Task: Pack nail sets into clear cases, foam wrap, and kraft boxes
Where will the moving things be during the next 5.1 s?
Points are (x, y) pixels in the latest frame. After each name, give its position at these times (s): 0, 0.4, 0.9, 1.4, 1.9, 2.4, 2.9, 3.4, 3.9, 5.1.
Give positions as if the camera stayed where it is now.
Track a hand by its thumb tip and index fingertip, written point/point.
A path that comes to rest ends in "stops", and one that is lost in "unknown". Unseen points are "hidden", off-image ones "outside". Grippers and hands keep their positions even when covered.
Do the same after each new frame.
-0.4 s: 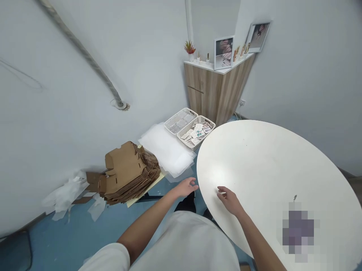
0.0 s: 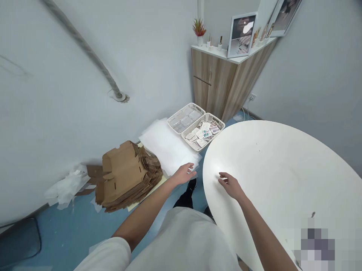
card of teal press-on nails: (207, 135) (207, 135) (204, 135) (202, 134) (213, 157) (236, 197) (239, 198) (239, 203) (239, 200) (219, 178)
left hand: (197, 173)/(195, 166) (200, 143)/(200, 140) (205, 140)/(204, 136) (201, 138)/(202, 134) (208, 161)/(209, 153) (231, 194)/(230, 181) (234, 201)/(228, 197) (234, 202)/(231, 199) (230, 201)/(230, 186) (216, 183)/(219, 169)
right hand: (220, 181)/(219, 175) (211, 150)/(212, 147) (207, 139)/(208, 136) (206, 138)/(206, 137) (216, 163)/(221, 159) (242, 205)/(242, 199) (252, 206)/(249, 198) (249, 201)/(246, 194) (248, 206)/(245, 202) (221, 186)/(228, 177)

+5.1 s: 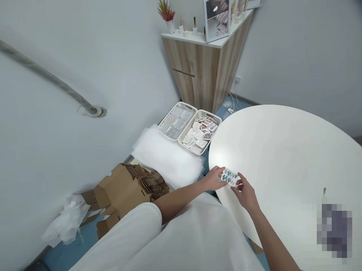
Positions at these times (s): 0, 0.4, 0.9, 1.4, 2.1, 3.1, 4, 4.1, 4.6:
card of teal press-on nails: (230, 178) (221, 166) (218, 158) (220, 158) (220, 159) (221, 152) stops
left hand: (228, 184)/(227, 168) (220, 171)/(218, 159) (215, 164)/(215, 153) (214, 168)/(217, 159) (212, 172)/(215, 164) (214, 166)/(216, 156) (204, 179)/(206, 171) (203, 179)/(205, 172) (203, 202)/(204, 193)
right hand: (233, 186)/(238, 173) (224, 175)/(228, 163) (220, 166)/(224, 155) (218, 169)/(220, 160) (215, 173)/(219, 166) (217, 166)/(219, 158) (225, 189)/(225, 178) (224, 190)/(222, 179) (221, 198)/(216, 189)

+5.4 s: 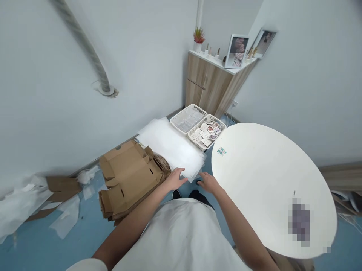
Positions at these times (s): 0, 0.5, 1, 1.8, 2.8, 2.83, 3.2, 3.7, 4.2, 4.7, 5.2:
clear hinged plastic case: (187, 125) (187, 125) (187, 125) (190, 123) (207, 163) (208, 165) (229, 182) (257, 196) (273, 197) (271, 198) (277, 209)
left hand: (188, 177)/(186, 168) (190, 164)/(186, 159) (185, 142)/(177, 138) (190, 122)/(190, 124) (203, 163)/(201, 162) (204, 164)/(203, 163) (225, 178)/(226, 176) (260, 191)/(260, 186) (272, 195)/(265, 189) (274, 193)/(270, 191) (278, 206)/(273, 198)
right hand: (200, 182)/(198, 173) (196, 169)/(194, 162) (189, 143)/(186, 136) (191, 126)/(193, 121) (217, 158)/(215, 156) (220, 161)/(218, 159) (240, 183)/(238, 178) (270, 196)/(268, 193) (289, 206)/(287, 207) (275, 214)/(280, 204) (275, 218)/(289, 202)

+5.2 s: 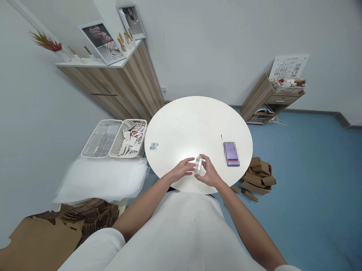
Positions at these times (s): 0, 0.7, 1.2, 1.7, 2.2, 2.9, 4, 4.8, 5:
clear hinged plastic case: (200, 166) (200, 164) (203, 166) (201, 168) (200, 165) (195, 166) (195, 156) stops
left hand: (194, 165)/(196, 159) (198, 177)/(196, 155) (201, 176)/(199, 157) (196, 173)/(195, 162) (195, 175)/(193, 165) (190, 174)/(189, 168) (192, 168)/(189, 163) (191, 168)/(187, 163) (187, 173)/(184, 167)
right hand: (197, 176)/(200, 156) (205, 176)/(205, 163) (205, 177)/(207, 164) (209, 165)/(208, 162) (209, 161)/(205, 159) (199, 179)/(200, 168) (199, 169)/(198, 162) (199, 169)/(200, 162) (200, 171)/(202, 164)

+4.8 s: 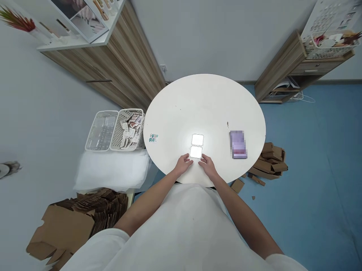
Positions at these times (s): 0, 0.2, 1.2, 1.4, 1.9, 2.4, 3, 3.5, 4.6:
card of teal press-on nails: (153, 138) (153, 138) (153, 138) (155, 139) (159, 142) (186, 154) (196, 152) (196, 152) (195, 155)
left hand: (193, 161)/(189, 155) (188, 165)/(186, 159) (153, 145)/(152, 133) (153, 144)/(154, 135) (157, 148)/(158, 137) (182, 161)/(186, 148) (192, 159)/(194, 147) (192, 159)/(195, 147) (191, 157)/(188, 153)
right hand: (200, 162)/(202, 154) (201, 164)/(204, 156) (159, 147)/(161, 139) (159, 144)/(161, 135) (163, 147)/(165, 137) (191, 162)/(193, 150) (201, 159)/(201, 149) stops

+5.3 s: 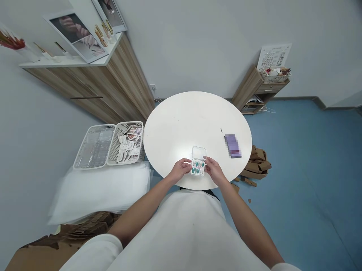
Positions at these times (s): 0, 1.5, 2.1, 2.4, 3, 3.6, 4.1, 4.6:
card of teal press-on nails: (198, 168) (195, 168) (204, 163) (208, 162) (211, 159) (200, 159) (164, 152) (156, 150)
clear hinged plastic case: (198, 162) (195, 168) (204, 163) (209, 162) (212, 158) (200, 158) (163, 151) (154, 149)
left hand: (193, 167)/(191, 164) (189, 170)/(191, 168) (202, 168)/(202, 165) (206, 167)/(205, 169) (208, 164)/(202, 154) (197, 166)/(193, 155) (163, 159)/(159, 150) (155, 156)/(151, 149)
right hand: (206, 160)/(203, 158) (204, 175)/(205, 168) (211, 166)/(212, 163) (215, 165)/(216, 162) (216, 162)/(218, 157) (205, 166)/(206, 154) (167, 158)/(170, 148) (156, 154)/(162, 146)

